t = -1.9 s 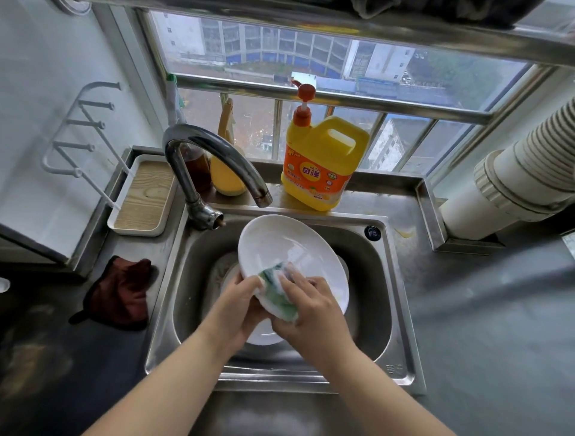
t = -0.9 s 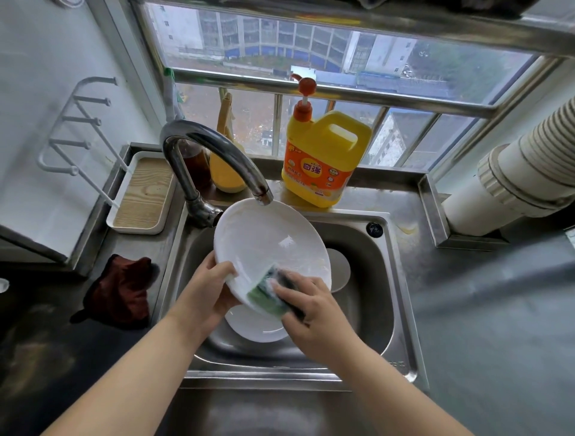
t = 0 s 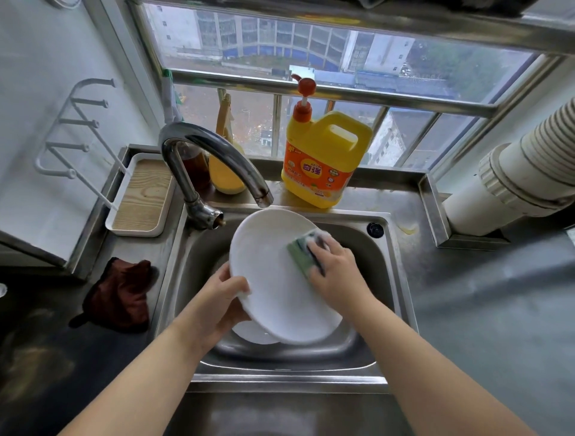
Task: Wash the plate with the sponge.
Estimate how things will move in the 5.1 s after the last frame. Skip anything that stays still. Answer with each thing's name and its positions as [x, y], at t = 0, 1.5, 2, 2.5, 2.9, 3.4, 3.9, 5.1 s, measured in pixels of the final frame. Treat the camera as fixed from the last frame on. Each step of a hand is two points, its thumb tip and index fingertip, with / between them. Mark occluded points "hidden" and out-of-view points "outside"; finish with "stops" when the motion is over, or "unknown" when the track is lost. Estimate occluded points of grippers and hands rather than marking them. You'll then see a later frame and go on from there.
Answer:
white plate: [286, 276] [272, 269] [272, 271] [310, 294] [302, 299] [287, 296] [256, 265] [293, 277]
green sponge: [307, 252] [286, 303] [320, 273] [270, 241] [265, 246] [322, 256] [341, 315] [317, 302]
left hand: [251, 292]/[263, 261] [242, 275]/[248, 257] [238, 286]/[246, 264] [272, 297]/[285, 275] [265, 307]/[277, 277] [246, 300]/[251, 266] [222, 278]/[218, 252] [276, 286]/[277, 297]
right hand: [309, 264]/[305, 237] [293, 318]/[279, 288] [326, 290]/[313, 265] [270, 260]/[269, 224] [265, 267]/[264, 230] [325, 269]/[322, 242] [340, 319]/[331, 286] [327, 299]/[307, 279]

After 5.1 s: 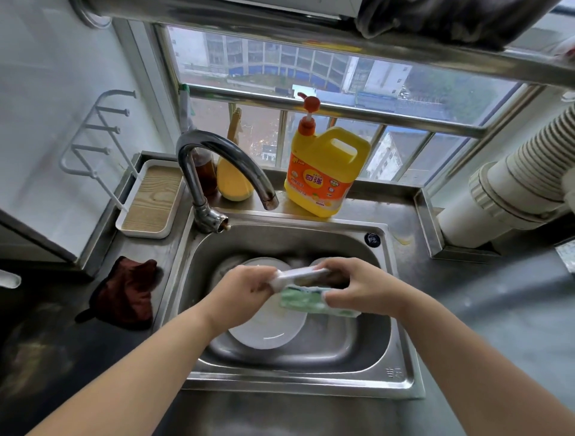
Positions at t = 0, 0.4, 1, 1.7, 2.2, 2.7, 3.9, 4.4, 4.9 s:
white plate: [295, 277] [296, 272] [289, 281] [291, 278] [284, 273] [288, 270] [286, 278] [278, 278] [270, 257]
green sponge: [316, 301] [330, 253] [300, 234] [326, 233] [321, 243] [339, 244] [321, 228] [302, 236] [321, 268]
left hand: [278, 286]/[278, 296] [272, 252]/[283, 250] [275, 252]/[288, 253] [265, 255]/[280, 258] [251, 251]/[263, 256] [251, 277]/[260, 265] [260, 250]/[279, 257] [257, 252]/[275, 260] [230, 242]/[247, 239]
right hand: [326, 297]/[307, 280] [333, 265]/[333, 227] [294, 249]/[299, 217] [322, 237]/[333, 216] [314, 245]/[327, 229] [330, 246]/[341, 229] [316, 234]/[328, 216] [292, 245]/[303, 220] [314, 265]/[324, 258]

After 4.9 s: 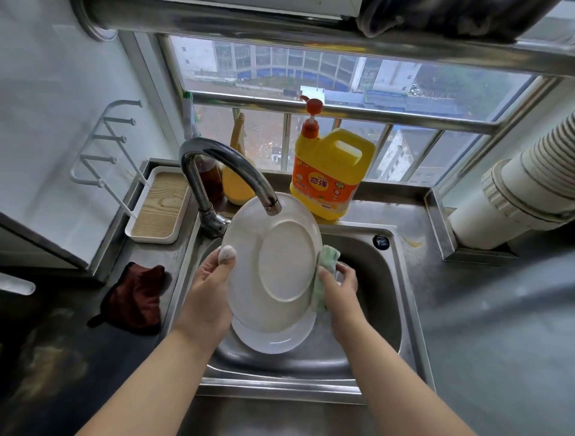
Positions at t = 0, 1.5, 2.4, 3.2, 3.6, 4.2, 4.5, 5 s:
white plate: [274, 263] [283, 287] [276, 282] [267, 275] [282, 281] [291, 280] [280, 278] [294, 285]
green sponge: [327, 272] [318, 237] [277, 279] [305, 306] [282, 253] [313, 246] [277, 284] [334, 260]
left hand: [233, 248]/[251, 244] [249, 259]/[258, 268] [242, 254]/[250, 266] [232, 253]/[236, 261] [252, 258]/[260, 265] [257, 260]/[267, 262] [245, 253]/[260, 256] [260, 265]/[274, 264]
right hand: [320, 269]/[330, 262] [311, 243]/[320, 228] [274, 302]/[273, 272] [302, 323]/[296, 297] [277, 267]/[280, 238] [305, 248]/[313, 226] [281, 306]/[272, 277] [331, 258]/[336, 239]

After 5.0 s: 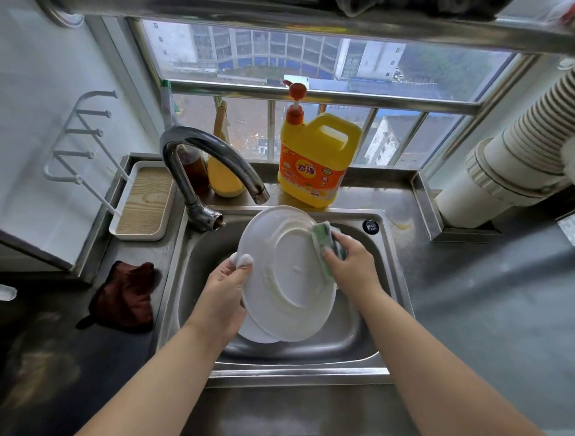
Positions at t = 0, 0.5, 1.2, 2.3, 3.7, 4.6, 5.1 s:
white plate: [287, 273] [278, 279] [266, 251] [279, 263] [282, 279] [267, 298] [271, 283]
green sponge: [325, 246] [293, 230] [276, 273] [279, 238] [324, 243] [304, 341] [300, 326]
left hand: [251, 255]/[265, 253] [254, 255]/[267, 258] [249, 249]/[257, 246] [261, 261]/[273, 254] [249, 266]/[260, 255] [263, 310]/[263, 314] [245, 307]/[240, 289]
right hand: [322, 244]/[326, 225] [287, 237]/[294, 216] [265, 281]/[277, 253] [276, 250]/[278, 224] [323, 246]/[324, 234] [303, 340]/[290, 310] [300, 326]/[290, 302]

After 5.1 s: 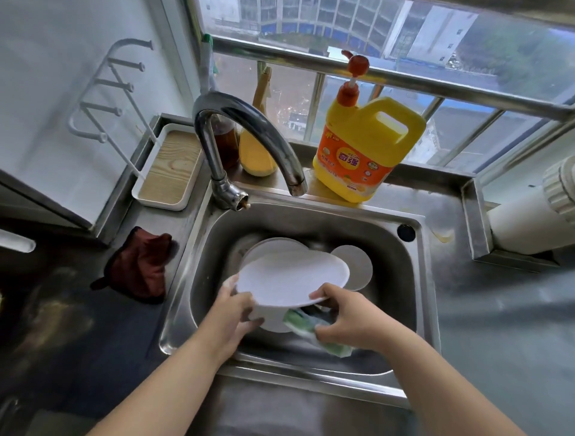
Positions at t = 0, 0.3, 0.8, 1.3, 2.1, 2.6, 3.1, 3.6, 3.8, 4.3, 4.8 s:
white plate: [290, 279] [289, 281] [260, 279] [252, 276] [238, 285] [258, 277] [275, 272] [263, 269] [267, 326] stops
green sponge: [314, 331] [315, 342] [346, 267] [358, 276] [358, 276] [358, 276] hidden hidden hidden [356, 274] [349, 270]
white plate with yellow stain: [274, 252] [274, 252] [274, 252] [292, 252] [290, 278] hidden [336, 260] [285, 224] [264, 202] [271, 267] [263, 270]
left hand: [259, 298]/[256, 276] [252, 310]/[256, 291] [228, 302]/[238, 281] [218, 295]/[228, 277] [201, 300]/[216, 284] [220, 285]/[230, 279] [241, 276]/[246, 268] [244, 276]/[238, 267] [265, 287]/[263, 277] [237, 294]/[243, 274] [228, 301]/[236, 279]
right hand: [315, 332]/[308, 302] [317, 341]/[304, 307] [347, 274]/[353, 266] [312, 301]/[317, 311] [323, 293]/[323, 291] [385, 296]/[389, 307] [414, 315]/[412, 323] [375, 310]/[373, 316] [359, 307]/[355, 312] [348, 284]/[352, 273] [355, 274]/[353, 252]

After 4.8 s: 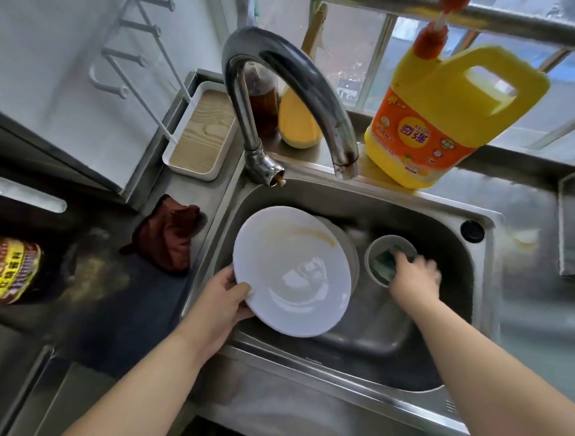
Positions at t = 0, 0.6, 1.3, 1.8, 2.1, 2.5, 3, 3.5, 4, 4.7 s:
green sponge: [390, 263] [315, 299] [361, 281] [361, 292] [340, 268] [362, 298] [330, 291] [319, 290] [326, 285] [363, 261]
white plate with yellow stain: [292, 271] [313, 263] [324, 257] [324, 256] [327, 250] [323, 256] [327, 253] [313, 249] [312, 250] [308, 253]
left hand: [253, 285]/[263, 264] [271, 269]/[278, 243] [284, 275]/[295, 240] [281, 270]/[290, 236] [286, 263]/[294, 226] [273, 247]/[283, 219] [307, 288]/[305, 241] [285, 278]/[287, 234] [285, 276]/[285, 234] [269, 268]/[278, 232]
right hand: [397, 271]/[399, 246] [321, 324]/[303, 295] [367, 301]/[358, 272] [369, 316]/[355, 286] [341, 291]/[339, 254] [338, 353]/[354, 288] [316, 323]/[334, 285] [330, 327]/[318, 281] [325, 318]/[330, 272] [366, 279]/[364, 248]

